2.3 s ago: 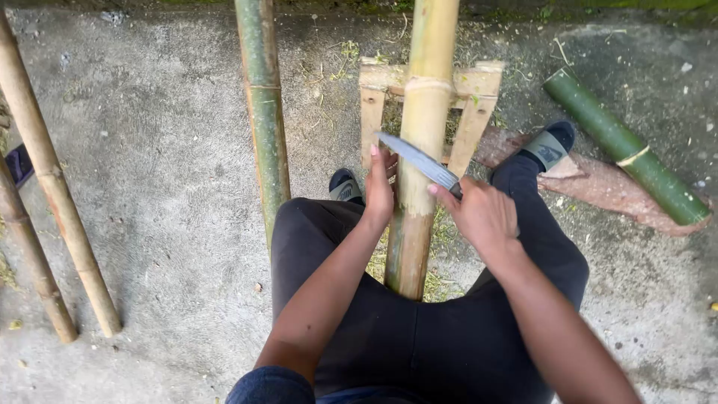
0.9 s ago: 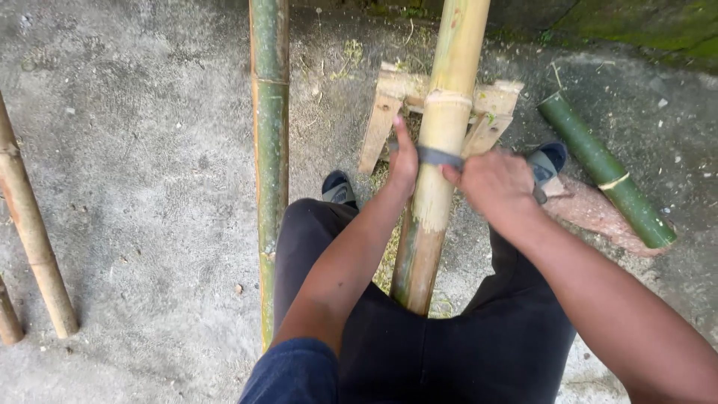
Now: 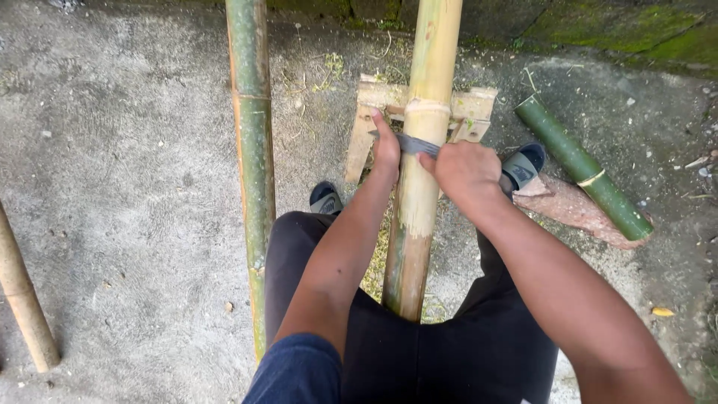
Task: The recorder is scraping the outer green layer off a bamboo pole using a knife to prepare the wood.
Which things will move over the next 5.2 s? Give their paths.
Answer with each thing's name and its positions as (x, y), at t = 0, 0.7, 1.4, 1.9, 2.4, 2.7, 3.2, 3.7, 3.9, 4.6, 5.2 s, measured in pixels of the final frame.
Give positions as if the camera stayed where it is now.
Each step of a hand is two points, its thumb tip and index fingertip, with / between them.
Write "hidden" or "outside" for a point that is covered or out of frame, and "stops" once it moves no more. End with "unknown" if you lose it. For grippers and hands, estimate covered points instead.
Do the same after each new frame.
steel knife: (431, 149) (455, 251) (469, 224) (463, 201) (460, 208) (460, 211) (473, 227) (477, 225) (464, 227) (466, 204) (462, 197)
partly scraped thick bamboo pole: (424, 146) (423, 153) (425, 152) (407, 138) (401, 119) (408, 125) (404, 149) (413, 146) (408, 162) (418, 152) (427, 153)
left hand: (375, 115)/(392, 136) (440, 199)/(405, 157) (441, 204)/(391, 175) (389, 186)/(412, 197) (421, 180)/(381, 172) (425, 190)/(391, 171) (402, 198)/(399, 195) (399, 201)/(406, 200) (423, 240)/(399, 213) (426, 248)/(416, 224) (417, 244)/(420, 219)
right hand: (420, 162)/(453, 170) (443, 226)/(448, 238) (454, 225)/(450, 234) (452, 202)/(445, 208) (453, 208)/(449, 213) (455, 208)/(450, 216) (457, 234)/(448, 239) (466, 261)/(468, 264) (456, 256)/(466, 259) (438, 221)/(439, 222) (431, 225)/(448, 231)

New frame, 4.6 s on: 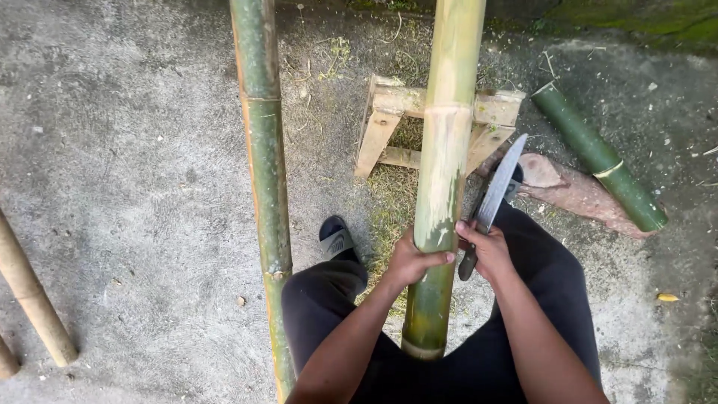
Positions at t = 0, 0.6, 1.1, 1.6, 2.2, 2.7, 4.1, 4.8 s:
steel knife: (490, 208) (486, 199) (494, 211) (465, 235) (470, 221) (470, 175) (472, 227) (473, 178)
left hand: (452, 257)/(440, 230) (442, 251)/(441, 221) (450, 235)/(431, 203) (415, 197)/(424, 188) (414, 172)/(433, 182) (414, 123)/(437, 155) (417, 178)/(429, 189) (421, 126)/(435, 162)
right hand: (461, 225)/(461, 225) (453, 228)/(470, 234) (475, 224)/(479, 236) (455, 247)/(499, 258) (455, 234)/(502, 242) (455, 189)/(501, 196) (462, 240)/(505, 250) (465, 192)/(503, 202)

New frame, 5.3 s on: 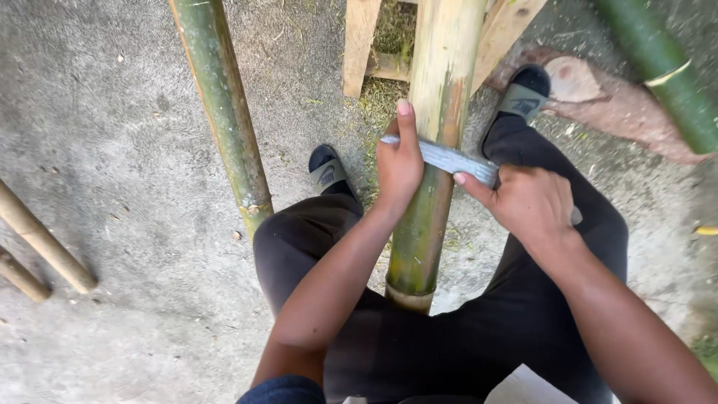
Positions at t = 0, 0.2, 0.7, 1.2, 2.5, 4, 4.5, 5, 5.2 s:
steel knife: (476, 171) (475, 165) (482, 87) (475, 165) (476, 153) (477, 110) (471, 181) (474, 167) (475, 117)
left hand: (405, 103)/(421, 123) (404, 94)/(421, 105) (405, 12)/(417, 70) (398, 95)/(421, 120) (407, 84)/(423, 126) (403, 34)/(417, 79) (413, 120)/(401, 116) (411, 93)/(415, 109) (408, 38)/(418, 93)
right hand: (456, 183)/(508, 197) (457, 177)/(507, 191) (460, 102)/(506, 118) (457, 176)/(508, 192) (458, 163)/(509, 181) (460, 128)/(509, 153) (452, 195)/(502, 205) (454, 181)/(504, 195) (455, 129)/(503, 150)

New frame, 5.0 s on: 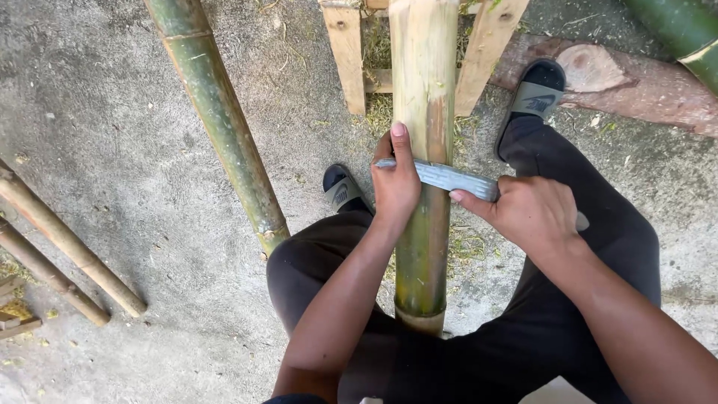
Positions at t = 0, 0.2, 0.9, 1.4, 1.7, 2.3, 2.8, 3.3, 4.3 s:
steel knife: (473, 187) (470, 136) (470, 184) (468, 106) (468, 192) (463, 117) (464, 162) (466, 166) (468, 153)
left hand: (397, 124)/(411, 133) (391, 70)/(413, 117) (398, 120)/(411, 134) (391, 39)/(408, 96) (391, 135)/(402, 138) (378, 52)/(403, 102) (385, 101)/(406, 127) (388, 105)/(409, 131) (397, 88)/(411, 112)
right hand: (455, 202)/(512, 211) (450, 151)/(505, 166) (452, 202)/(507, 212) (451, 130)/(507, 152) (448, 205)/(502, 215) (441, 141)/(499, 166) (445, 176)/(496, 186) (446, 179)/(505, 189) (452, 177)/(507, 197)

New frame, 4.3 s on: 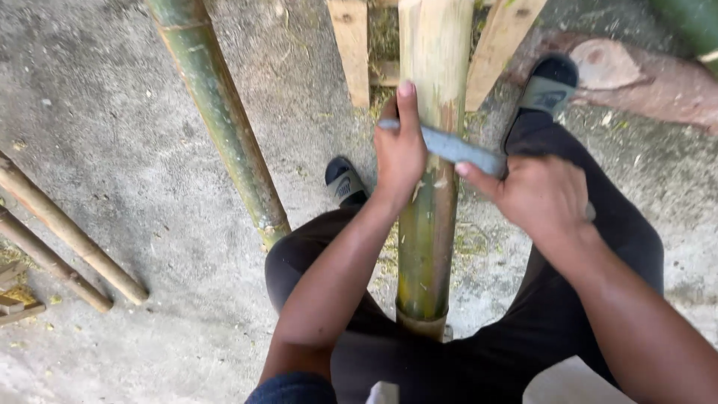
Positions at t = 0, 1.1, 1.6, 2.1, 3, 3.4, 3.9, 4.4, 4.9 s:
steel knife: (478, 158) (475, 100) (476, 207) (476, 147) (465, 190) stops
left hand: (406, 89)/(420, 112) (405, 23)/(417, 82) (402, 149)/(413, 146) (391, 84)/(411, 117) (433, 182)/(386, 134) (388, 156)/(396, 141) (388, 155)/(398, 140) (379, 158)/(397, 141) (376, 157)/(399, 145)
right hand: (460, 182)/(517, 204) (454, 119)/(518, 146) (459, 222)/(512, 232) (453, 167)/(507, 172) (447, 215)/(503, 199) stops

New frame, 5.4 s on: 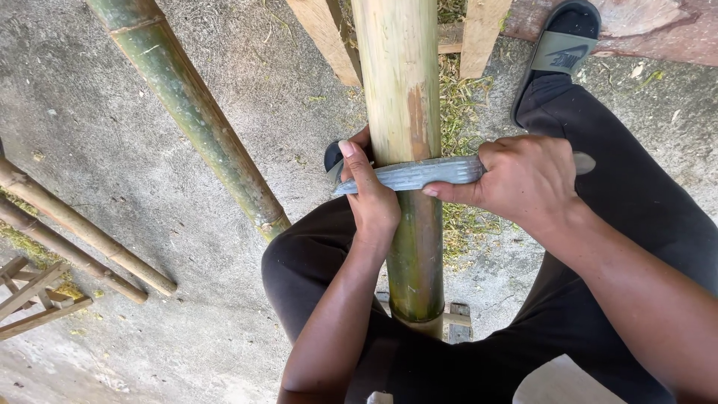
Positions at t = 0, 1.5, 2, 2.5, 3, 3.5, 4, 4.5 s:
steel knife: (458, 171) (454, 160) (453, 160) (452, 158) (449, 155) (448, 152) (442, 125) (449, 176)
left hand: (346, 144)/(379, 124) (350, 132)/(384, 116) (342, 130)/(376, 114) (339, 126)/(378, 111) (338, 124)/(377, 110) (336, 122)/(376, 110) (314, 100)/(358, 102) (337, 151)/(377, 130)
right hand: (427, 196)/(499, 180) (423, 187)/(501, 178) (420, 188)/(493, 177) (419, 185)/(492, 177) (417, 184)/(487, 171) (417, 181)/(488, 172) (418, 151)/(487, 150) (415, 200)/(488, 189)

